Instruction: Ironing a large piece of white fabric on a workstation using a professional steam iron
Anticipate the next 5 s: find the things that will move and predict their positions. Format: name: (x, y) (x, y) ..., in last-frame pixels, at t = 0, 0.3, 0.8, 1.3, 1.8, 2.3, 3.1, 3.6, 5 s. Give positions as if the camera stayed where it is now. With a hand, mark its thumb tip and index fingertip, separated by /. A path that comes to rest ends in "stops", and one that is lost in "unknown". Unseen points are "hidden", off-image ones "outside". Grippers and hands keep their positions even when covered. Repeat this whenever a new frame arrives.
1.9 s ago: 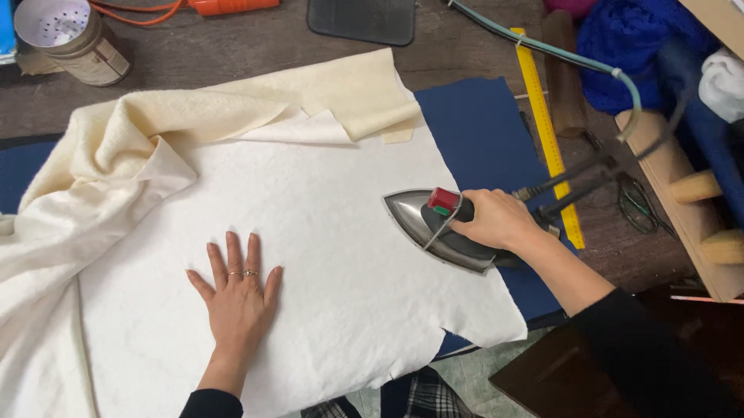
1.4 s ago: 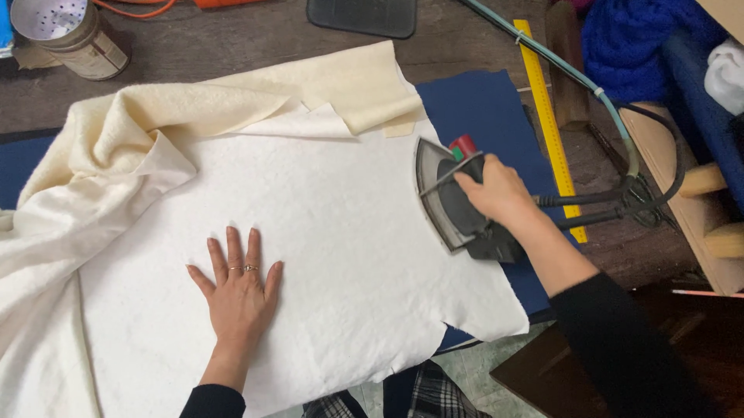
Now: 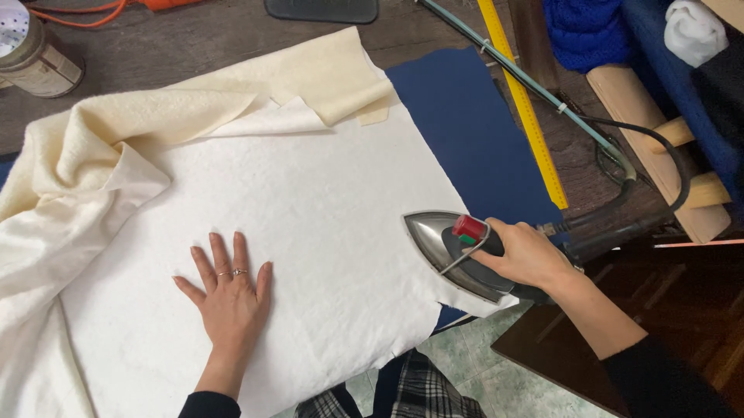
steam iron with red knob: (477, 255) (470, 258) (470, 258) (469, 247) (475, 246) (465, 263) (472, 240) (436, 150) (416, 281)
right hand: (469, 253)/(484, 241) (462, 262)/(471, 246) (470, 259)/(476, 231) (471, 231)/(494, 212) (468, 231)/(484, 235) (456, 246)/(472, 255) (466, 224)/(491, 209) (428, 131)/(447, 131) (425, 299)/(422, 280)

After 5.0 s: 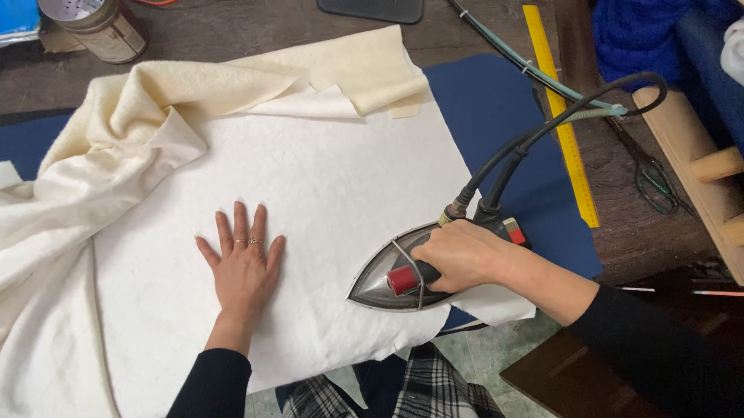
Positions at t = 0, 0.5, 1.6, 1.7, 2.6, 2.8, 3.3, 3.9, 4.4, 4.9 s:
steam iron with red knob: (424, 267) (426, 262) (422, 266) (413, 270) (295, 311) (297, 309) (286, 315) (334, 301) (472, 235) (433, 249)
left hand: (283, 238)/(261, 208) (283, 270)/(263, 238) (262, 278)/(240, 245) (261, 279)/(240, 246) (177, 296)/(156, 267) (175, 297)/(155, 268) (176, 296)/(154, 267) (177, 296)/(156, 267) (317, 275)/(293, 239) (326, 271)/(307, 236)
right hand: (431, 285)/(430, 268) (428, 282)/(434, 265) (424, 279)/(428, 264) (414, 282)/(420, 269) (286, 330)/(296, 305) (292, 326)/(300, 302) (280, 339)/(292, 312) (340, 321)/(342, 301) (487, 236)/(493, 235) (440, 260)/(445, 251)

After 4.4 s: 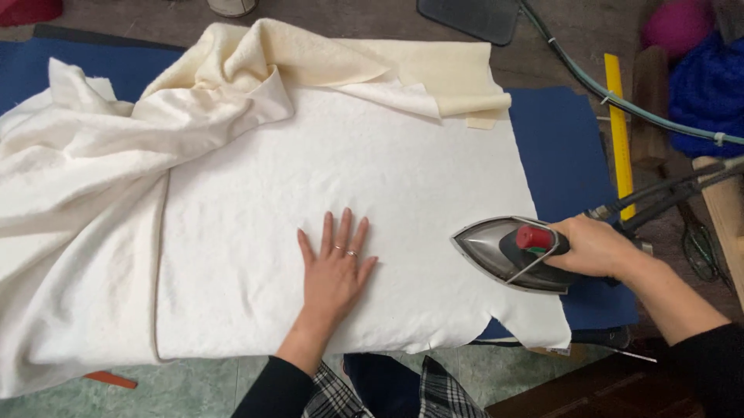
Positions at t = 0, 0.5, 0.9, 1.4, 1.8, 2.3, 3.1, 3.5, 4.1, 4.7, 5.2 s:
steam iron with red knob: (529, 254) (494, 257) (448, 266) (331, 281) (290, 283) (283, 293) (319, 284) (306, 286) (425, 271) (428, 270) (323, 277)
left hand: (375, 256)/(363, 216) (383, 254)/(371, 217) (348, 258)/(336, 221) (227, 260)/(212, 224) (207, 263)/(199, 228) (202, 260)/(198, 228) (211, 260)/(205, 228) (210, 261)/(204, 229) (310, 264)/(300, 226) (312, 263)/(298, 221) (190, 226)/(188, 198)
right hand: (544, 258)/(551, 259) (500, 268)/(504, 262) (452, 284)/(452, 269) (325, 297)/(340, 281) (287, 301)/(304, 285) (282, 315)/(288, 298) (321, 304)/(327, 286) (309, 305)/(317, 290) (436, 292)/(438, 279) (430, 290)/(445, 281) (319, 303)/(329, 287)

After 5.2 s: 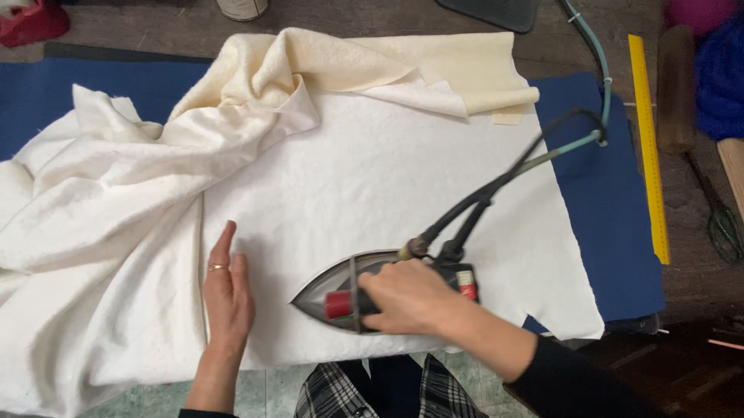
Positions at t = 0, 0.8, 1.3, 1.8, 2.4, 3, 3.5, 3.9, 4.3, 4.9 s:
steam iron with red knob: (372, 293) (533, 262) (561, 256) (554, 255) (416, 238) (325, 225) (319, 240) (323, 240) (331, 166) (333, 155)
left hand: (242, 254)/(234, 223) (373, 274)/(362, 230) (375, 271)/(365, 228) (374, 271)/(364, 227) (275, 250)/(252, 217) (240, 258)/(231, 232) (232, 258)/(223, 231) (235, 256)/(223, 231) (233, 255)/(222, 230) (310, 228)/(273, 202)
right hand: (372, 319)/(378, 302) (548, 281)/(551, 275) (583, 268)/(587, 257) (567, 263)/(577, 254) (412, 255)/(422, 235) (311, 227)/(324, 201) (316, 258)/(321, 233) (332, 256)/(328, 232) (329, 164)/(333, 153) (329, 149)/(334, 143)

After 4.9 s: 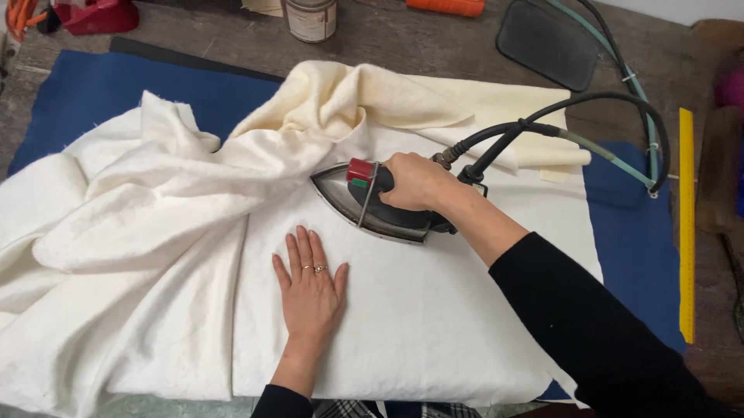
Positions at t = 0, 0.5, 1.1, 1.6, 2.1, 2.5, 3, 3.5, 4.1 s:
steam iron with red knob: (386, 200) (384, 199) (374, 239) (356, 264) (423, 238) (479, 218) (475, 219) (478, 273) (628, 254)
left hand: (347, 265)/(314, 234) (343, 264)/(312, 235) (310, 271)/(293, 242) (289, 280)/(278, 250) (349, 222)/(337, 191) (366, 226)/(346, 194) (367, 226)/(347, 193) (365, 228)/(346, 195) (367, 233)/(350, 197)
right hand: (385, 195)/(387, 187) (389, 195)/(392, 182) (356, 240)/(370, 239) (343, 265)/(361, 250) (416, 236)/(428, 217) (481, 209)/(487, 198) (479, 209)/(482, 207) (484, 287)/(487, 276) (637, 241)/(645, 250)

